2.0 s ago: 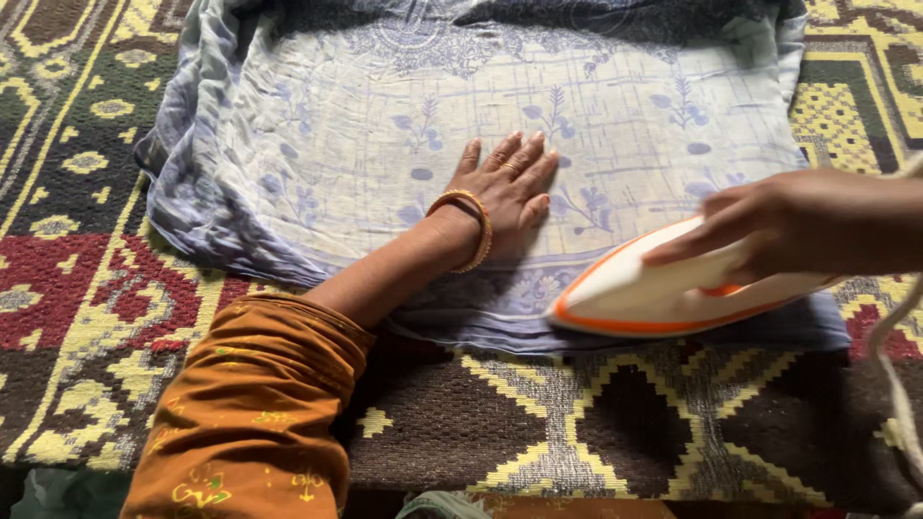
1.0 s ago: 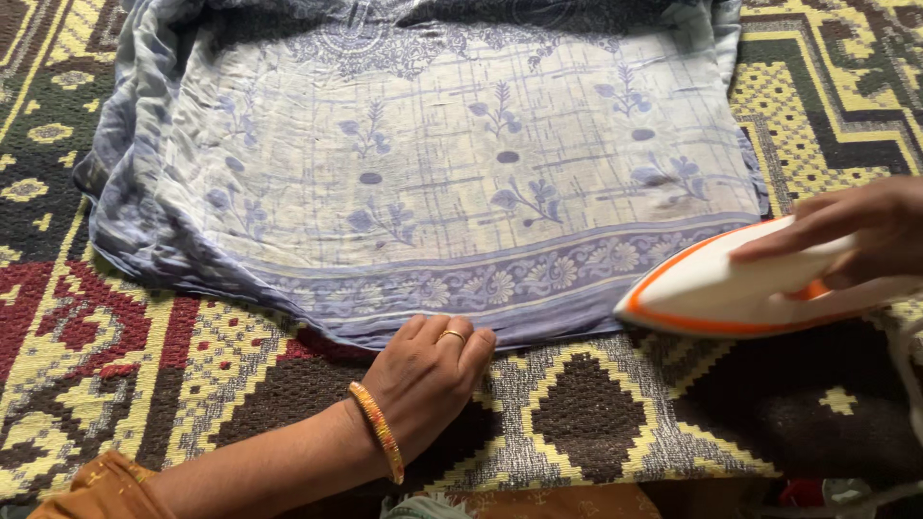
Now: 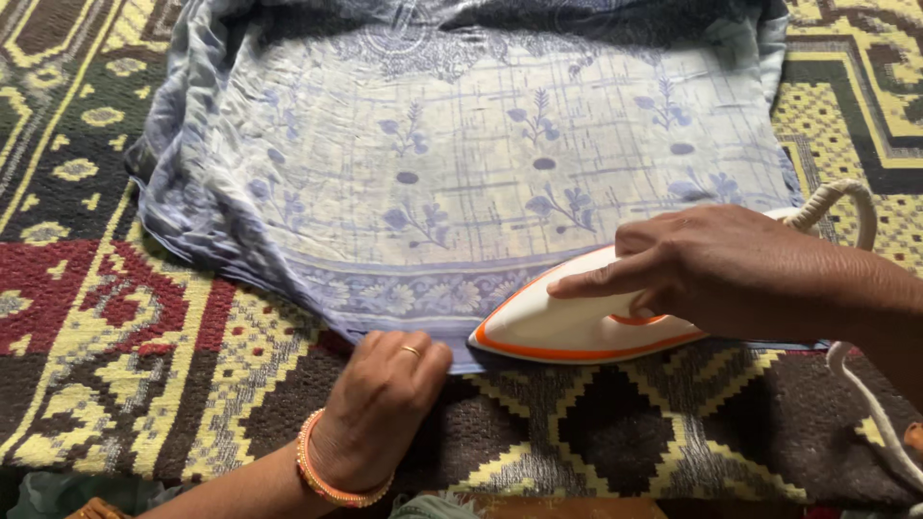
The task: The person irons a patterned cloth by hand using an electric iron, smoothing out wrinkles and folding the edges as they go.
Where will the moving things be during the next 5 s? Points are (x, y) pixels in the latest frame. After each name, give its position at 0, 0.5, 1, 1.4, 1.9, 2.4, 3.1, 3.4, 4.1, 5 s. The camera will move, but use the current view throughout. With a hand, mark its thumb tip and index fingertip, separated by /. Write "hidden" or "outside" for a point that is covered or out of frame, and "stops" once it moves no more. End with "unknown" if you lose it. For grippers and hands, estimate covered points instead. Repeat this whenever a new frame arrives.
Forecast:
white and orange electric iron: (606, 310) (592, 331) (596, 328) (562, 333) (588, 330) (796, 302) (772, 78) (814, 224) (759, 65) (765, 64)
left hand: (431, 371)/(436, 357) (391, 373)/(398, 359) (364, 376)/(378, 353) (362, 378)/(373, 357) (364, 366)/(358, 360) (543, 210)/(528, 157) (507, 102)/(484, 63) (501, 100)/(477, 61) (467, 113)/(445, 74) (467, 115)/(445, 76)
right hand: (625, 327)/(557, 300) (613, 349)/(545, 318) (610, 343)/(544, 312) (579, 342)/(516, 314) (604, 339)/(548, 317) (777, 301)/(738, 234) (768, 74)/(782, 18) (829, 227)/(805, 162) (757, 61)/(774, 5) (776, 54)/(780, 3)

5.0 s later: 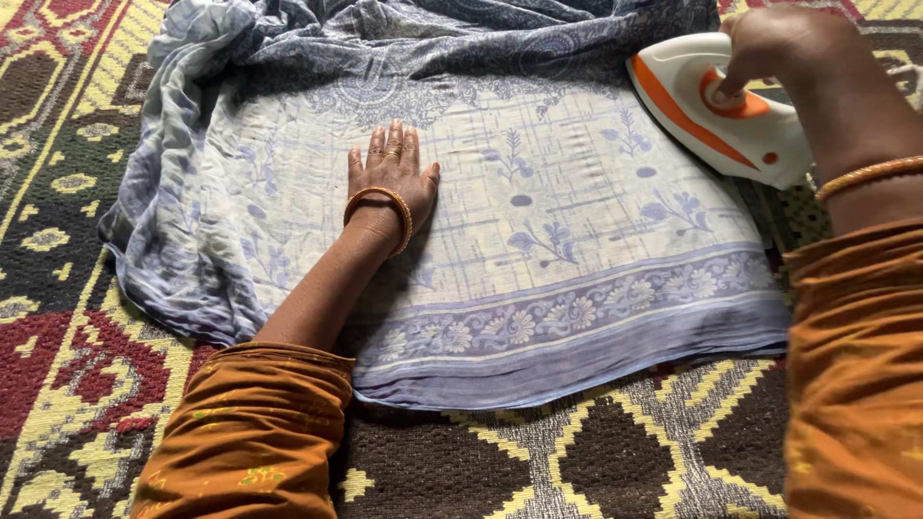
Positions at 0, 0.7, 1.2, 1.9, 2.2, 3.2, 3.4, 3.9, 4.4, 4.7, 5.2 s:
white and orange electric iron: (718, 110) (680, 221) (607, 138) (543, 169) (531, 187) (470, 191) (480, 297) (473, 216) (497, 219) (627, 293) (647, 337)
left hand: (433, 167)/(409, 129) (430, 167)/(404, 129) (431, 166)/(406, 128) (412, 189)/(397, 147) (405, 195)/(390, 155) (373, 180)/(351, 143) (371, 179)/(349, 141) (374, 180)/(351, 142) (377, 180)/(355, 142) (389, 187)/(365, 146) (483, 231)/(477, 183)
right hand: (727, 101)/(727, 53) (682, 211)/(674, 165) (586, 118)/(583, 59) (525, 115)/(515, 89) (512, 125)/(504, 91) (441, 130)/(440, 110) (457, 252)/(453, 193) (448, 163)/(446, 127) (471, 169)/(461, 126) (623, 257)/(580, 212) (659, 351)/(603, 310)

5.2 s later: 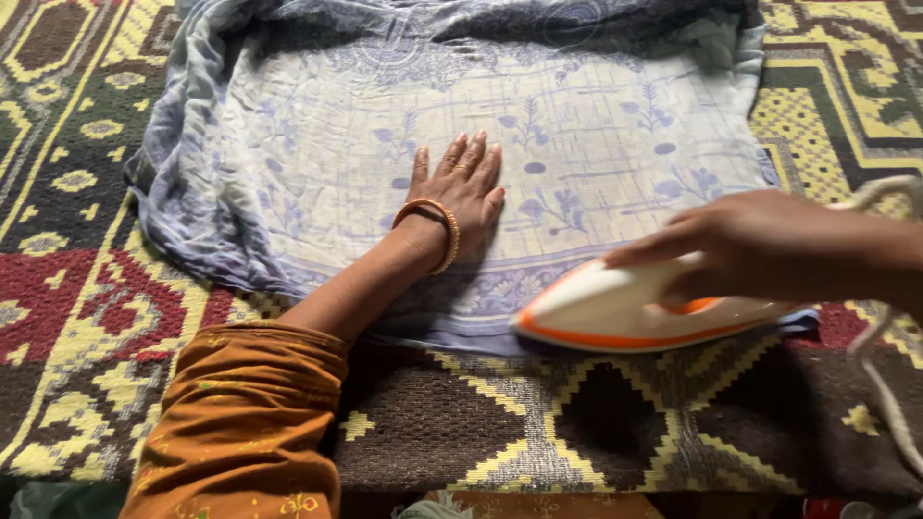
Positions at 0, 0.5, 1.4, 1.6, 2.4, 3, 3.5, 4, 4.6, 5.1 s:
white and orange electric iron: (656, 300) (817, 275) (795, 261) (764, 163) (752, 163) (690, 96) (689, 248) (605, 87) (592, 227) (554, 81)
left hand: (498, 192)/(494, 144) (491, 189)/(484, 143) (441, 136)/(420, 96) (440, 129)/(417, 90) unknown
right hand: (667, 313)/(614, 272) (823, 273)/(770, 234) (784, 242)/(791, 195) (771, 142)/(795, 111) (744, 155)/(750, 98) (689, 99)/(691, 39) (695, 237)/(678, 197) (599, 95)/(587, 27) (595, 220)/(586, 193) (548, 86)/(530, 23)

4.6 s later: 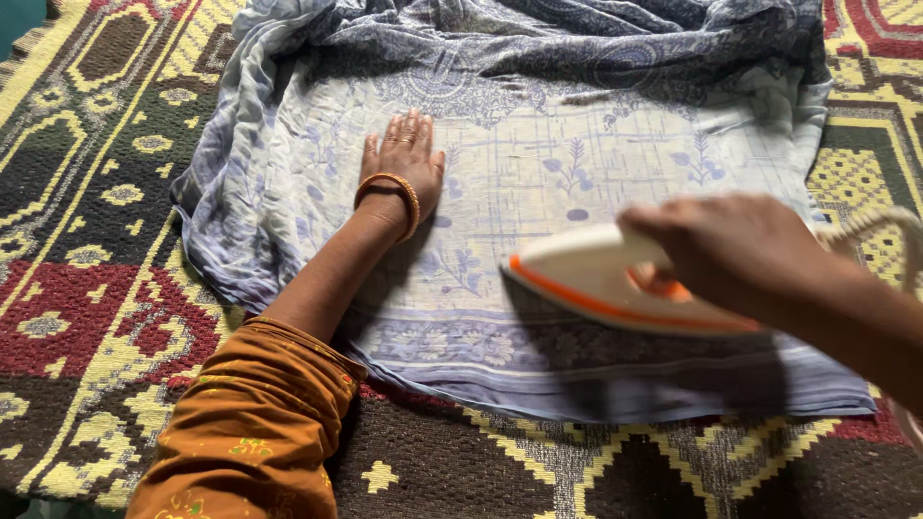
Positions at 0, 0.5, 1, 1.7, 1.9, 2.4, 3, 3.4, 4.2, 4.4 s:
white and orange electric iron: (642, 281) (606, 124) (606, 337) (642, 407) (644, 409) (581, 232) (577, 212) (644, 381) (692, 386) (893, 407)
blue and white floral cloth: (505, 216) (505, 216) (505, 216) (500, 233) (495, 234) (492, 226) (493, 224) (492, 223) (501, 202) (501, 202)
left hand: (441, 155)/(426, 116) (429, 149)/(412, 112) (429, 155)/(411, 117) (424, 436)/(428, 424) (405, 464)/(414, 441) (390, 453)/(443, 414) (393, 459)/(447, 422) (388, 464)/(424, 439) (531, 309)/(534, 242) (561, 248)/(555, 192)
right hand: (646, 275)/(637, 245) (599, 128)/(585, 64) (618, 334)/(586, 293) (644, 433)/(626, 365) (643, 439)/(622, 355) (579, 224)/(574, 190) (578, 213)/(562, 165) (657, 385)/(637, 343) (706, 384)/(672, 327) (880, 406)/(848, 345)

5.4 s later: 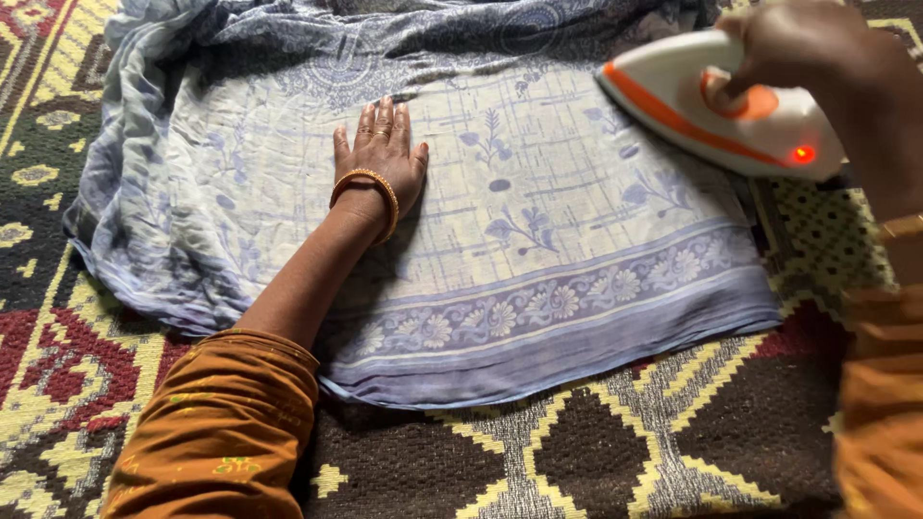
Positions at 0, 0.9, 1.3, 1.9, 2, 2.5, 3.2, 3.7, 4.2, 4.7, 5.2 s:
white and orange electric iron: (721, 105) (717, 157) (698, 102) (659, 198) (634, 153) (573, 165) (539, 172) (495, 229) (676, 325) (633, 352) (731, 156)
left hand: (419, 145)/(398, 105) (395, 139)/(371, 100) (394, 140)/(370, 101) (392, 143)/(368, 104) (392, 143)/(368, 104) (391, 141)/(367, 102) (363, 137)/(343, 100) (361, 135)/(343, 98) (479, 191)/(471, 143) (406, 151)/(387, 112) (392, 145)/(368, 106)
right hand: (721, 104)/(735, 50) (722, 151)/(732, 109) (702, 98)/(711, 45) (661, 188)/(657, 153) (630, 145)/(634, 101) (572, 175)/(552, 123) (532, 167)/(537, 133) (495, 229)/(484, 193) (678, 343)/(654, 282) (639, 369)/(620, 317) (725, 151)/(734, 104)

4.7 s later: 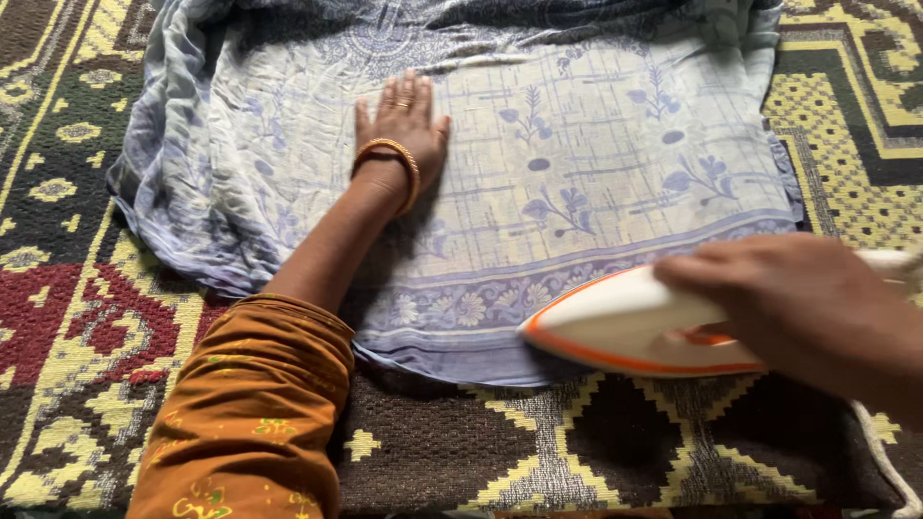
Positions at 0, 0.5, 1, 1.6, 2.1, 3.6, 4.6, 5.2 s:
white and orange electric iron: (671, 324) (782, 134) (779, 79) (773, 225) (688, 66) (611, 241) (551, 181) (673, 305)
left hand: (447, 117)/(428, 77) (433, 111)/(409, 71) (425, 102)/(404, 63) (424, 106)/(401, 65) (423, 104)/(400, 65) (404, 103)/(385, 66) (398, 102)/(378, 65) (415, 111)/(394, 66)
right hand: (677, 341)/(659, 290) (777, 129)/(790, 79) (784, 76)/(799, 22) (773, 224)/(759, 170) (687, 66)/outside (608, 236)/(606, 207) (543, 178)/(545, 141) (678, 317)/(650, 263)

